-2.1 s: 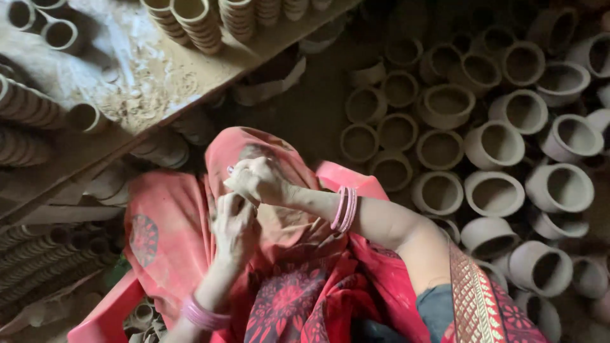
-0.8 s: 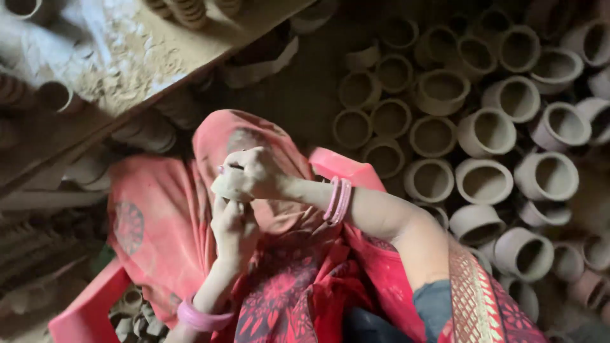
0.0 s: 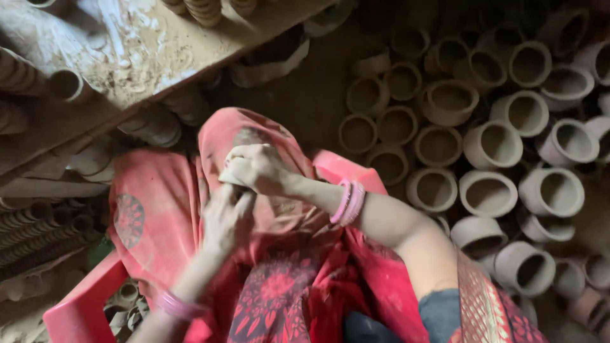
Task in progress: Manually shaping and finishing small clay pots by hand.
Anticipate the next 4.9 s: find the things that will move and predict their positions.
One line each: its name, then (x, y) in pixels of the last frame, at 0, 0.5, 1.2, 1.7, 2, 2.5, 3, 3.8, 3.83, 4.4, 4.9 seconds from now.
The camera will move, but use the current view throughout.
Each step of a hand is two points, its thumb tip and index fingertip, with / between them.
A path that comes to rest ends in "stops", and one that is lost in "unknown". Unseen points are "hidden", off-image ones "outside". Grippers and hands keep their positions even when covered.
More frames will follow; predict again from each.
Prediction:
small clay cup: (239, 172) (246, 146) (252, 141) (269, 126) (266, 141) (263, 141) (286, 100) (262, 143) (260, 144) (268, 141) (268, 153)
dusty piece of sandpaper: hidden (268, 210) (188, 152) (288, 202) (285, 193) (220, 158) (213, 172) hidden hidden hidden (169, 189)
left hand: (236, 194)/(240, 179) (259, 188)/(263, 192) (251, 159)/(252, 148) (278, 156)/(280, 142) (273, 159)/(277, 148) (272, 164)/(270, 153) (205, 155)/(208, 141) (266, 156)/(263, 146) (266, 157)/(264, 149) (267, 158)/(267, 145) (156, 173)/(148, 155)
right hand: (219, 160)/(213, 171) (220, 140)/(218, 142) (249, 132)/(241, 140) (280, 106)/(262, 121) (260, 113)/(252, 139) (262, 117)/(261, 138) (292, 78)/(265, 107) (261, 125)/(251, 139) (259, 129)/(251, 139) (271, 113)/(264, 127) (256, 173)/(248, 148)

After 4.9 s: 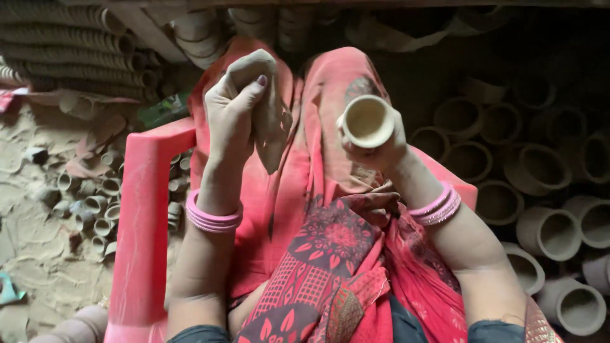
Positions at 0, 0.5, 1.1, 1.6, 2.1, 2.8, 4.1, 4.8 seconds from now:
small clay cup: (368, 122) (355, 129) (352, 124) (364, 112) (369, 117) (375, 101) (384, 105) (374, 98)
dusty piece of sandpaper: (266, 107) (272, 105) (276, 84) (293, 91) (321, 120) (329, 107) (315, 100) (371, 126)
left hand: (264, 84)/(266, 63) (268, 105)/(257, 72) (262, 93)/(251, 70) (273, 98)/(270, 77) (319, 138)/(335, 122) (313, 135)/(330, 95) (363, 137)/(387, 125) (354, 130)/(360, 117)
right hand: (347, 135)/(348, 108) (368, 104)/(340, 115) (365, 102)/(339, 116) (379, 91)/(352, 101) (349, 117)/(366, 100) (404, 75)/(381, 86) (393, 82)/(372, 91) (383, 78)/(359, 82)

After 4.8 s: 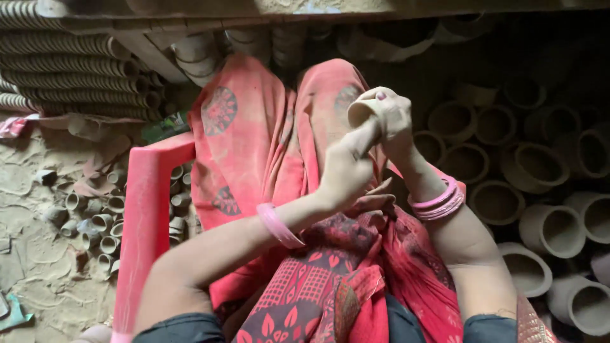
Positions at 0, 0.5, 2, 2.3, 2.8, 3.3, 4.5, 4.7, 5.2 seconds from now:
small clay cup: (369, 114) (363, 121) (373, 124) (370, 134) (393, 122) (381, 126) (368, 148) (371, 132) (375, 131)
dusty piece of sandpaper: (368, 141) (349, 139) (362, 184) (311, 89) (340, 128) (309, 143) (308, 167) (311, 155) (313, 151)
left hand: (351, 145)/(357, 133) (365, 161)/(380, 146) (372, 147)/(386, 129) (343, 147)/(372, 143) (352, 141)/(373, 106) (370, 139)/(382, 127) (363, 165)/(375, 158) (370, 158)/(381, 149) (371, 156)/(382, 149)
right hand: (377, 96)/(355, 101) (354, 118)/(351, 108) (357, 109)/(354, 112) (362, 111)/(354, 120) (386, 107)/(381, 106) (358, 130)/(372, 112) (359, 137)/(361, 125) (357, 132)/(355, 125) (358, 131)/(356, 122)

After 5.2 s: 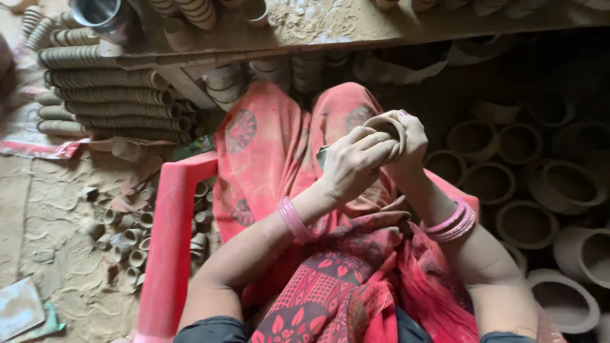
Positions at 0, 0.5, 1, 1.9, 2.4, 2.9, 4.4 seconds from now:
small clay cup: (385, 136) (390, 133) (389, 134) (382, 135) (388, 93) (378, 97) (453, 103)
dusty piece of sandpaper: (325, 156) (327, 153) (327, 152) (284, 136) (312, 111) (354, 115) (296, 93)
left hand: (382, 160)/(393, 153) (385, 155)/(396, 149) (383, 157)/(393, 154) (280, 110)/(289, 97) (311, 94)/(320, 81) (340, 90)/(354, 73) (269, 82)/(290, 69)
right hand: (369, 136)/(367, 128) (364, 142)/(366, 131) (367, 144)/(368, 128) (352, 146)/(361, 132) (375, 95)/(404, 71) (378, 106)/(382, 97) (476, 98)/(437, 95)

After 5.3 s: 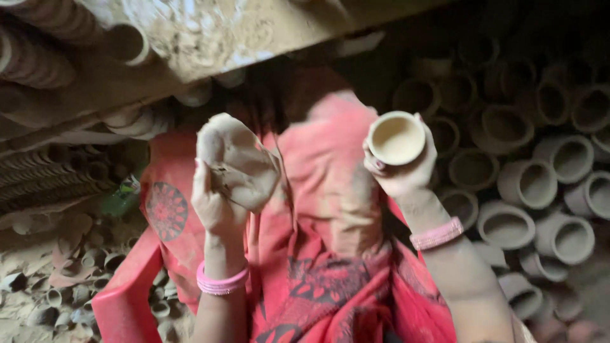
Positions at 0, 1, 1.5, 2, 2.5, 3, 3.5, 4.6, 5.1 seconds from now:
small clay cup: (396, 139) (356, 193) (361, 147) (343, 180) (349, 173) (356, 166) (363, 158) (334, 158) (361, 133)
dusty piece of sandpaper: (237, 162) (297, 188) (342, 137) (335, 162) (330, 180) (322, 204) (331, 161) (306, 163) (307, 157)
left hand: (197, 166)/(215, 140) (363, 231)/(389, 205) (334, 133)/(336, 106) (338, 149)/(341, 117) (376, 192)/(386, 162) (382, 202)/(395, 166) (330, 127)/(345, 114) (283, 134)/(315, 106) (276, 132)/(304, 108)
right hand: (423, 115)/(383, 124) (359, 164)/(339, 164) (352, 160)/(341, 141) (335, 172)/(338, 161) (339, 159)/(349, 152) (334, 181)/(342, 161) (367, 156)/(359, 147) (342, 171)/(353, 142) (384, 140)/(375, 127)

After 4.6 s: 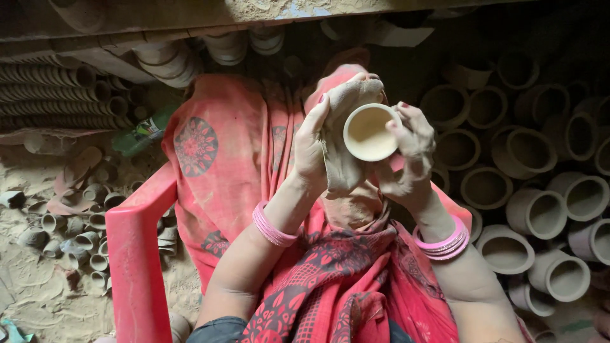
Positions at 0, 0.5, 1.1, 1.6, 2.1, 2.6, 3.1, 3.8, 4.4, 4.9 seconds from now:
small clay cup: (372, 132) (399, 116) (398, 107) (395, 113) (396, 117) (385, 123) (369, 111) hidden hidden hidden
dusty piece of sandpaper: (341, 133) (341, 129) (351, 134) (351, 133) (341, 125) (342, 128) (336, 141) (328, 157) (355, 160) hidden
left hand: (326, 98)/(362, 78) (317, 97)/(349, 79) (331, 103)/(360, 88) (330, 105)/(356, 91) (318, 98)/(349, 84) (393, 149)/(373, 98) (365, 81)/(345, 52) (401, 141)/(395, 95) (371, 110)/(355, 64) (366, 106)/(347, 61)
right hand: (375, 149)/(396, 118) (422, 126)/(414, 113) (412, 130)/(409, 100) (405, 143)/(406, 109) (391, 151)/(398, 120) (376, 149)/(372, 144) (371, 138)/(369, 140) (372, 163)/(369, 159) (364, 167)/(364, 167) (366, 168)/(360, 162)

